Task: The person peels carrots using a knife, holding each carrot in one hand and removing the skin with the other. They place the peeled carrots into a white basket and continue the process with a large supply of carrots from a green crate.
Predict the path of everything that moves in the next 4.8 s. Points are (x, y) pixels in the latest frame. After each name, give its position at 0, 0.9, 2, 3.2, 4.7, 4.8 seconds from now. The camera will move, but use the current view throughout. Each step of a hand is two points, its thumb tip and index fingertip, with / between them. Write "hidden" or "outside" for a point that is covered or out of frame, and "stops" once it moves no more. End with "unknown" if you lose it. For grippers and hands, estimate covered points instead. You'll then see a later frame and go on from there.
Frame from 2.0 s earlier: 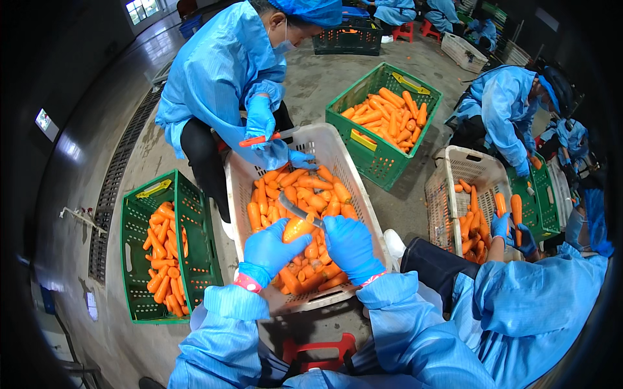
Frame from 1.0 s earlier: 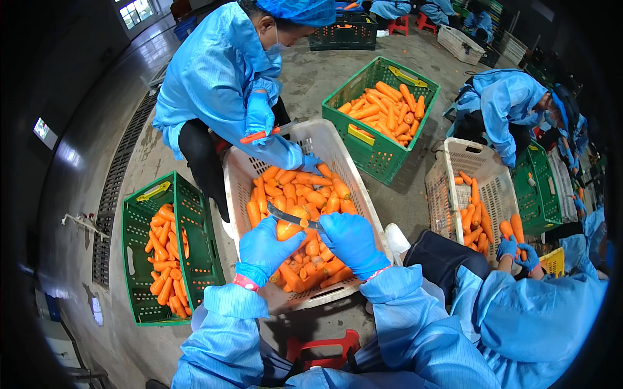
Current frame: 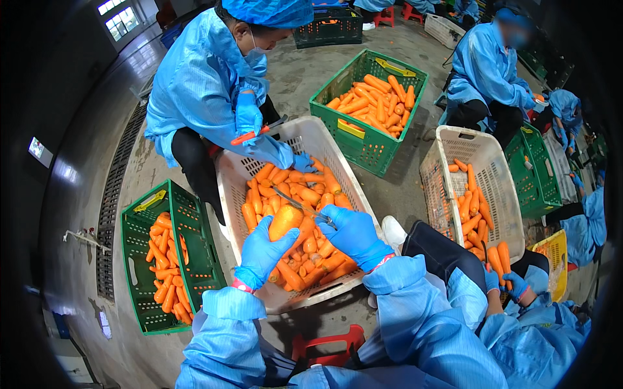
curved knife with wooden handle: (311, 212) (303, 220) (320, 232) (314, 222) (381, 195) (388, 196)
thick blunt carrot: (284, 223) (281, 224) (290, 239) (262, 215) hidden hidden
left hand: (295, 232)/(282, 223) (293, 232)/(277, 221) (298, 258)/(294, 223) (219, 206)/(248, 189) (353, 304)/(349, 299) (356, 303)/(353, 291)
right hand: (319, 221)/(325, 220) (307, 226)/(313, 226) (323, 236)/(327, 234) (304, 221)/(299, 231) (367, 194)/(357, 193) (377, 195)/(365, 196)

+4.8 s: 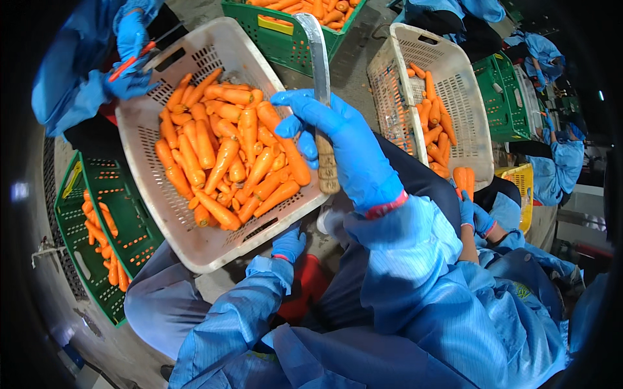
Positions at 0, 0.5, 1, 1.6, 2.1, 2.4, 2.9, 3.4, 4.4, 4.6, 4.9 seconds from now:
curved knife with wooden handle: (322, 100) (289, 105) (293, 108) (274, 106) (237, 126) (235, 146) (227, 154) (223, 141) (223, 155) (222, 150) (252, 140)
thick blunt carrot: hidden hidden (317, 234) (225, 196) (191, 185) (191, 153) (193, 151) (169, 184) (189, 185) (187, 183) (232, 238)
left hand: (304, 232)/(299, 218) (308, 221)/(300, 212) (319, 246)/(313, 249) (217, 232)/(241, 224) (148, 200)/(194, 214) (173, 192)/(161, 166) (178, 160)/(178, 143) (170, 170)/(190, 156) (204, 194)/(192, 172) (203, 195)/(192, 174) (242, 250)/(236, 220)
right hand: (302, 100)/(284, 103) (274, 108)/(260, 120) (264, 111)/(248, 121) (248, 119)/(245, 124) (215, 127)/(214, 150) (224, 137)/(212, 167) (218, 149)/(209, 170) (208, 164)/(215, 159) (222, 147)/(231, 142) (225, 145)/(230, 139) (248, 148)/(255, 141)

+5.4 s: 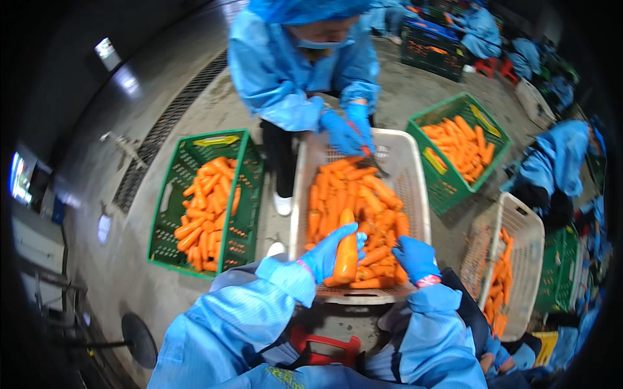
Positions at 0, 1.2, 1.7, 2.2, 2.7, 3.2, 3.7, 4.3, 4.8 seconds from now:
curved knife with wooden handle: (397, 245) (378, 230) (402, 219) (412, 218) (401, 217) (392, 225) (380, 229) (384, 223) (376, 210)
left hand: (351, 226)/(359, 237) (362, 223)/(362, 240) (356, 229)/(355, 240) (359, 264)/(349, 259) (312, 259)/(307, 255) (306, 260)/(319, 257) (311, 259)/(313, 254) (309, 270)/(315, 254) (318, 270)/(317, 255)
right hand: (391, 250)/(399, 246) (397, 238)/(386, 211) (414, 230)/(410, 205) (422, 230)/(419, 209) (412, 230)/(411, 212) (397, 232)/(398, 222) (390, 237)/(391, 230) (396, 231)/(393, 223) (381, 223)/(377, 207)

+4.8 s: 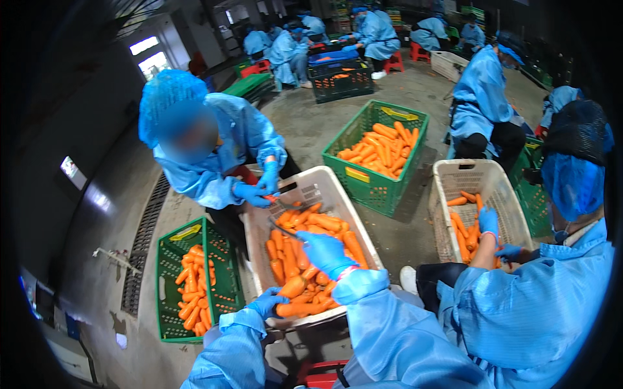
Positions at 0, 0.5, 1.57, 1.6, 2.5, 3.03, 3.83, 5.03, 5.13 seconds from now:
curved knife with wooden handle: (297, 236) (340, 250) (316, 229) (314, 227) (336, 226) (387, 219) (369, 228) (336, 224) (330, 224)
large tapered carrot: (291, 288) (270, 267) (276, 254) (275, 254) (299, 266) (319, 222) hidden hidden hidden
long tapered carrot: (299, 309) (307, 278) (302, 268) (300, 268) (310, 269) (335, 231) hidden hidden hidden
left hand: (286, 302)/(284, 292) (280, 283)/(291, 267) (267, 243)/(297, 243) (266, 244)/(295, 244) (305, 277)/(319, 275) (328, 220)/(333, 224) (281, 289)/(277, 284) (315, 272)/(318, 279) (304, 272)/(308, 277)
right hand: (305, 244)/(298, 234) (337, 246)/(322, 244) (314, 232)/(304, 236) (311, 232)/(302, 236) (323, 227)/(324, 225) (376, 213)/(368, 208) (360, 218)/(353, 212) (327, 218)/(320, 222) (321, 224)/(315, 224)

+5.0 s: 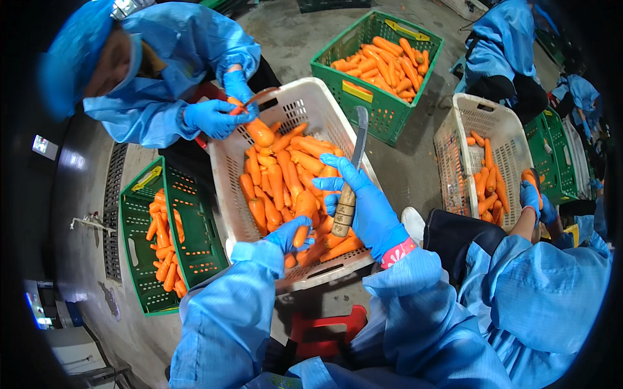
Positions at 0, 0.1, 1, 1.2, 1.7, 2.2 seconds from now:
curved knife with wooden handle: (353, 170) (344, 171) (315, 189) (346, 169) (313, 199) (306, 206)
large broad-topped carrot: (303, 216) (292, 215) (273, 203) (277, 199) (268, 186) (268, 188)
left hand: (309, 219)/(312, 226) (298, 226)/(302, 229) (268, 219)/(275, 212) (260, 213)/(271, 207) (269, 206)/(256, 190) (270, 209)/(255, 187)
right hand: (341, 162)/(325, 163) (331, 171)/(318, 168) (305, 202)/(311, 208) (330, 174)/(331, 184) (303, 209)/(311, 213) (300, 221)/(307, 217)

